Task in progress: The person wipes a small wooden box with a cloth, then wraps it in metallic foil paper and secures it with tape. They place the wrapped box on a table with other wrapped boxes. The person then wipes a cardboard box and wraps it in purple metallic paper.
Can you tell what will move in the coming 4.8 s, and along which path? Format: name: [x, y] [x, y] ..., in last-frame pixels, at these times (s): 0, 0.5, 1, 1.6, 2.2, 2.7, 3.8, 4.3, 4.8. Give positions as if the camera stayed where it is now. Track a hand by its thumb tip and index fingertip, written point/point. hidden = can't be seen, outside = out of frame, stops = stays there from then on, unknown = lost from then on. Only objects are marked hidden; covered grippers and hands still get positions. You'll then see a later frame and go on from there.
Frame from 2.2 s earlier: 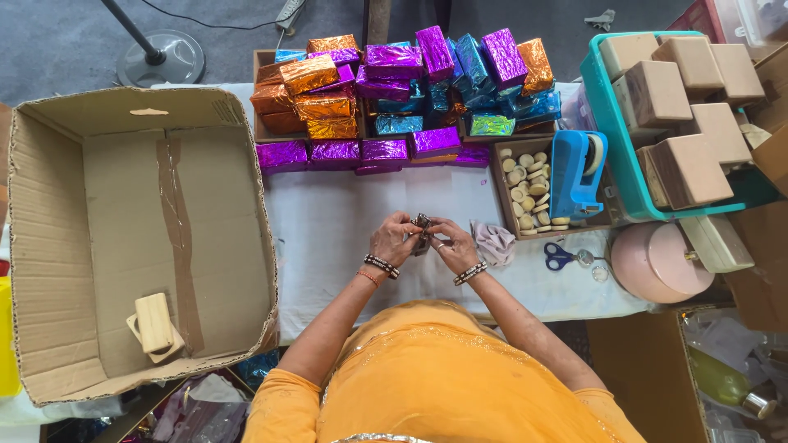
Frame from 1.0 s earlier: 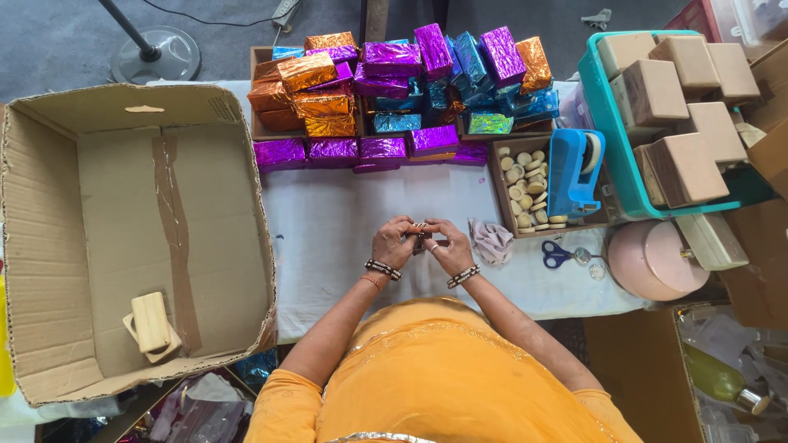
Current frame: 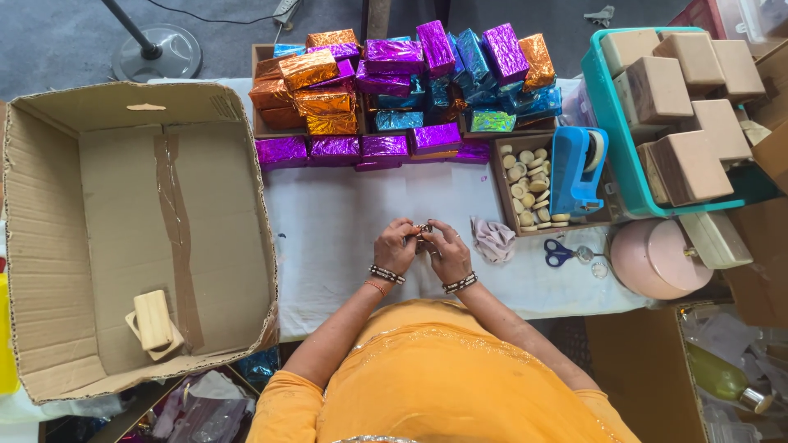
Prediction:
right hand: [428, 244]/[425, 234] [431, 245]/[426, 238] [434, 245]/[428, 237] [577, 214]/[579, 212] [593, 191]/[596, 197] [587, 193]/[587, 198] [588, 220]/[590, 223] [598, 235]/[600, 235] [482, 235]/[480, 237]

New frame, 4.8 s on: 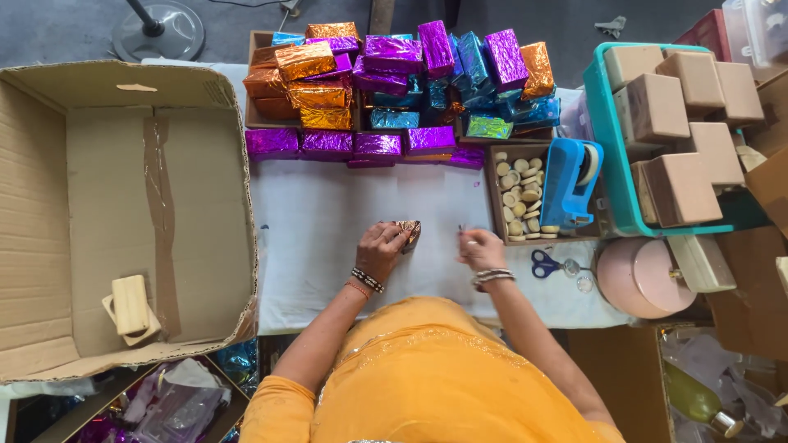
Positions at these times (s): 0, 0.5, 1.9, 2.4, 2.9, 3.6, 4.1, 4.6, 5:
small bronze foil-wrapped box: [408, 233] [400, 232] [392, 234] [402, 233] [393, 233] [369, 145] [385, 135] [379, 132] [378, 134]
left hand: [398, 240]/[407, 232] [398, 236]/[397, 232] [387, 240]/[388, 224] [388, 270]/[397, 262] [385, 246]/[377, 237] [364, 152]/[341, 142] [366, 132]/[355, 129] [394, 166]/[397, 153] [386, 213]/[385, 190]
right hand: [464, 235]/[462, 237] [408, 231]/[410, 237] [422, 238]/[416, 251] [422, 234]/[412, 238] [403, 245]/[408, 232] [425, 272]/[437, 240] stops

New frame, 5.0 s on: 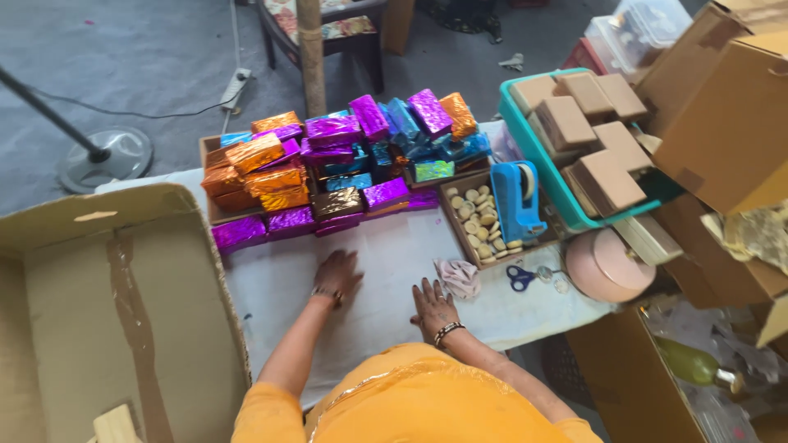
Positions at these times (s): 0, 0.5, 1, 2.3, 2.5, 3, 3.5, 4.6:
pale pink cloth: [458, 277] [458, 277] [458, 277] [458, 277] [458, 277] [447, 285] [366, 292] [357, 299]
tan hinged wooden box: [606, 183] [606, 183] [606, 183] [389, 283] [396, 282] [399, 285] stops
left hand: [361, 276]/[355, 253] [350, 309]/[342, 281] [354, 311]/[345, 284] [347, 319]/[334, 296] [363, 320]/[339, 292] [391, 313]/[374, 267] [393, 312]/[373, 288] [391, 314]/[372, 290]
right hand: [412, 321]/[415, 286] [413, 320]/[414, 285] [440, 287]/[443, 276] [408, 305]/[391, 268] [418, 297]/[415, 261] [461, 301]/[451, 282] [377, 306]/[364, 281] [383, 308]/[371, 289]

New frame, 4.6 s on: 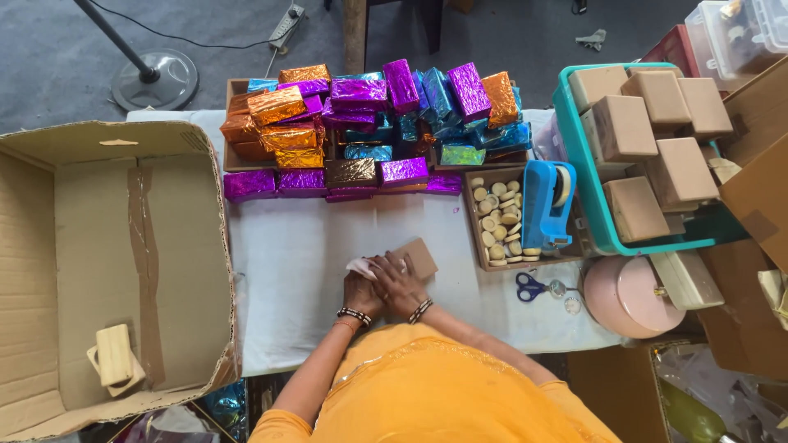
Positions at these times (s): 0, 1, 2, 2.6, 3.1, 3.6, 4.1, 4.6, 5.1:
pale pink cloth: [362, 267] [412, 273] [390, 268] [403, 291] [447, 256] [428, 288] [392, 285] [434, 235] [399, 276]
tan hinged wooden box: [410, 263] [379, 273] [372, 249] [374, 238] [407, 262] [400, 264] [403, 286] [405, 276] [379, 256]
left hand: [392, 289]/[378, 262] [357, 254]/[335, 258] [365, 247]/[377, 237] [380, 260]/[361, 236] [383, 270]/[385, 246] [396, 276]/[392, 256] [395, 275]/[394, 261] [396, 275]/[397, 254] [362, 253]/[386, 247]
right hand: [384, 282]/[376, 261] [408, 267]/[414, 259] [397, 248]/[389, 227] [399, 257]/[403, 241] [431, 232]/[427, 232] [400, 268]/[398, 256] [391, 253]/[387, 243] [430, 225]/[423, 224] [414, 253]/[412, 232]

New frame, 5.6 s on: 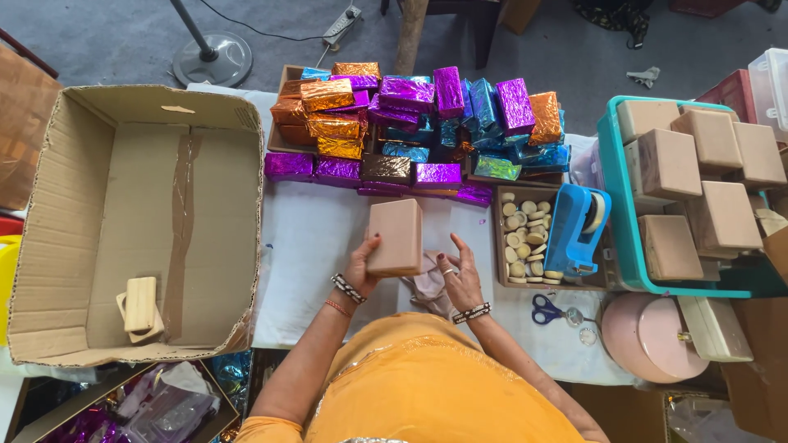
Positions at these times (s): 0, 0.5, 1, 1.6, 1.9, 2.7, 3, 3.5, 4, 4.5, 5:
tan hinged wooden box: [394, 237] [419, 249] [415, 260] [412, 274] [413, 253] [419, 265] [422, 261] [412, 265] [411, 265] [422, 260] [413, 264]
left hand: [377, 237]/[387, 224] [416, 256]/[395, 227] [420, 268]/[392, 224] [375, 233]/[423, 245] [383, 270]/[402, 223] [411, 260]/[410, 234] [400, 263]/[410, 235] [400, 264]/[408, 232] [401, 267]/[411, 244] [381, 266]/[399, 254] [390, 267]/[403, 242]
right hand: [437, 260]/[454, 237] [427, 270]/[430, 243] [431, 284]/[427, 247] [433, 302]/[423, 258] [431, 270]/[430, 238] [425, 292]/[432, 239] [446, 284]/[441, 238] [428, 285]/[423, 244] [441, 286]/[434, 242] [476, 270]/[449, 243] [458, 277]/[440, 244]

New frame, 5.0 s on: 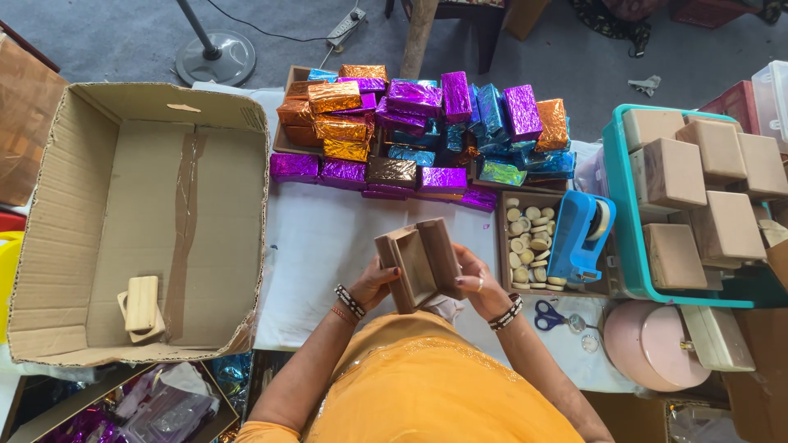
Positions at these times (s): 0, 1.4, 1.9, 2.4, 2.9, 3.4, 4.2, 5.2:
tan hinged wooden box: [419, 265] [420, 283] [420, 266] [417, 260] [421, 253] [425, 242] [437, 243] [428, 251]
left hand: [396, 267]/[409, 242] [360, 297]/[405, 246] [387, 273]/[410, 240] [408, 258]/[411, 229] [419, 267]/[411, 223] [404, 238]/[404, 219] [404, 247]/[394, 216] [435, 270]/[398, 210]
right hand: [464, 278]/[446, 245] [487, 315]/[454, 258] [468, 295]/[450, 248] [429, 291]/[429, 246] [448, 264]/[448, 241] [460, 256]/[460, 234] [455, 254]/[461, 232] [434, 278]/[444, 236]

